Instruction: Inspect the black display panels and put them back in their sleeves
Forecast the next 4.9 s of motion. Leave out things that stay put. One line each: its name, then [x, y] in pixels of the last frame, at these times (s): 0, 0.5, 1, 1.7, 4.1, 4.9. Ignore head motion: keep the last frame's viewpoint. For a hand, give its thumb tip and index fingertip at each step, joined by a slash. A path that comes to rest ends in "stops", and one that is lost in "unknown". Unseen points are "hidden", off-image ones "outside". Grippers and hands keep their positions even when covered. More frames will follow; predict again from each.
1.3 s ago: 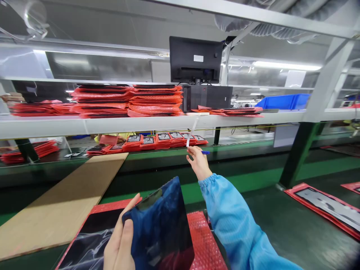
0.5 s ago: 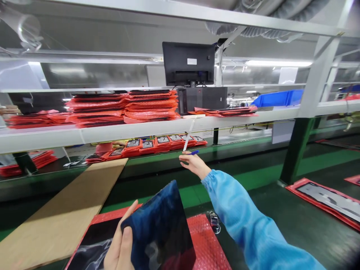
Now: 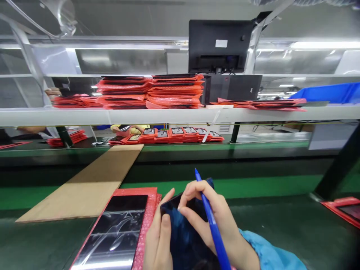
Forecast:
blue pen: [211, 221] [198, 229] [195, 230] [197, 233] hidden hidden
black display panel: [186, 236] [186, 241] [185, 209] [190, 225] hidden [296, 96]
red bubble-wrap sleeve: [222, 244] [222, 244] [222, 244] [222, 244] hidden [307, 98]
left hand: [165, 207]/[170, 192] [166, 220]/[173, 196] [169, 220]/[172, 199] [168, 223]/[174, 200] unknown
right hand: [182, 205]/[187, 200] [177, 217]/[179, 225] [179, 216]/[180, 225] [177, 219]/[181, 228] unknown

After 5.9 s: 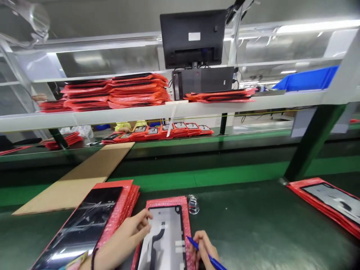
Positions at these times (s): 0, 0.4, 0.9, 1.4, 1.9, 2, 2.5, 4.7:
blue pen: hidden outside outside [212, 261] [212, 214] [203, 212] [188, 207] [181, 217]
black display panel: [163, 240] [160, 253] [157, 252] [161, 237] [147, 199] [146, 195] [143, 190] [143, 185]
left hand: [156, 226]/[155, 227] [136, 265]/[138, 255] [137, 254]/[139, 244] [151, 235]/[153, 217] [132, 183]/[134, 170] [130, 180]/[132, 167] [129, 179]/[130, 168] [111, 178]/[115, 177]

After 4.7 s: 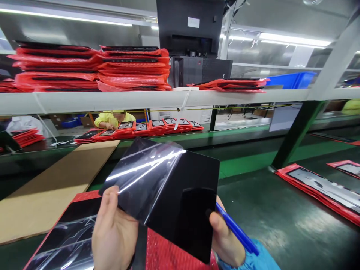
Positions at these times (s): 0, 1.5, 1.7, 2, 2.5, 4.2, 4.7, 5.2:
blue pen: [235, 229] [242, 235] [239, 237] [223, 244] [205, 236] [252, 207] [238, 203] [239, 203]
black display panel: [166, 191] [150, 207] [153, 208] [156, 210] [152, 209] [198, 222] [195, 222] [191, 224]
right hand: [207, 216]/[195, 193] [197, 219]/[192, 222] [196, 215]/[189, 208] [186, 249]/[184, 202] [171, 245]/[193, 189] [228, 196]/[236, 195] [215, 187]/[218, 180] [208, 183]/[213, 180]

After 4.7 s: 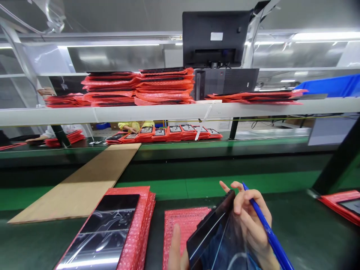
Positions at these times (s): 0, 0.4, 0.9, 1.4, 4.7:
blue pen: [268, 228] [269, 228] [272, 221] [278, 219] [240, 220]
black display panel: [218, 238] [211, 239] [207, 236] [216, 238] [92, 266]
red bubble-wrap sleeve: [183, 225] [183, 225] [183, 225] [183, 225] outside
right hand: [240, 205]/[244, 199] [232, 199]/[237, 197] [238, 195]/[246, 201] [246, 193]/[253, 194] [227, 207]/[224, 205]

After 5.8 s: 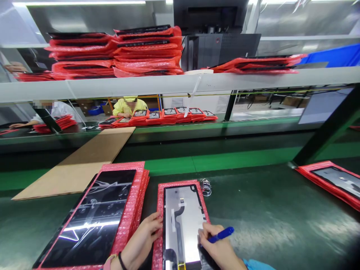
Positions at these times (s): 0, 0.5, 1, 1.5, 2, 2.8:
blue pen: [220, 235] [231, 223] [270, 220] [255, 203] [225, 205] [244, 187]
black display panel: [184, 227] [188, 225] [187, 198] [179, 181] [175, 178] [186, 181]
left hand: [162, 222]/[161, 212] [180, 219]/[176, 201] [167, 176]/[163, 162] [161, 168]/[152, 153] [159, 169]/[149, 155] [168, 186]/[189, 180]
right hand: [199, 234]/[210, 243] [213, 208]/[208, 221] [226, 186]/[215, 191] [210, 176]/[204, 182] [200, 176]/[199, 179] [227, 173]/[204, 177]

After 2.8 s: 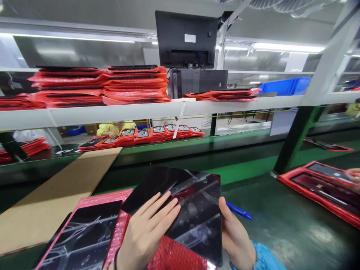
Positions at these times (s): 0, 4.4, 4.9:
blue pen: [236, 210] [249, 239] [239, 211]
black display panel: [180, 210] [168, 232] [195, 223]
right hand: [218, 197]/[197, 203] [214, 237]/[215, 250] [217, 194]/[222, 189]

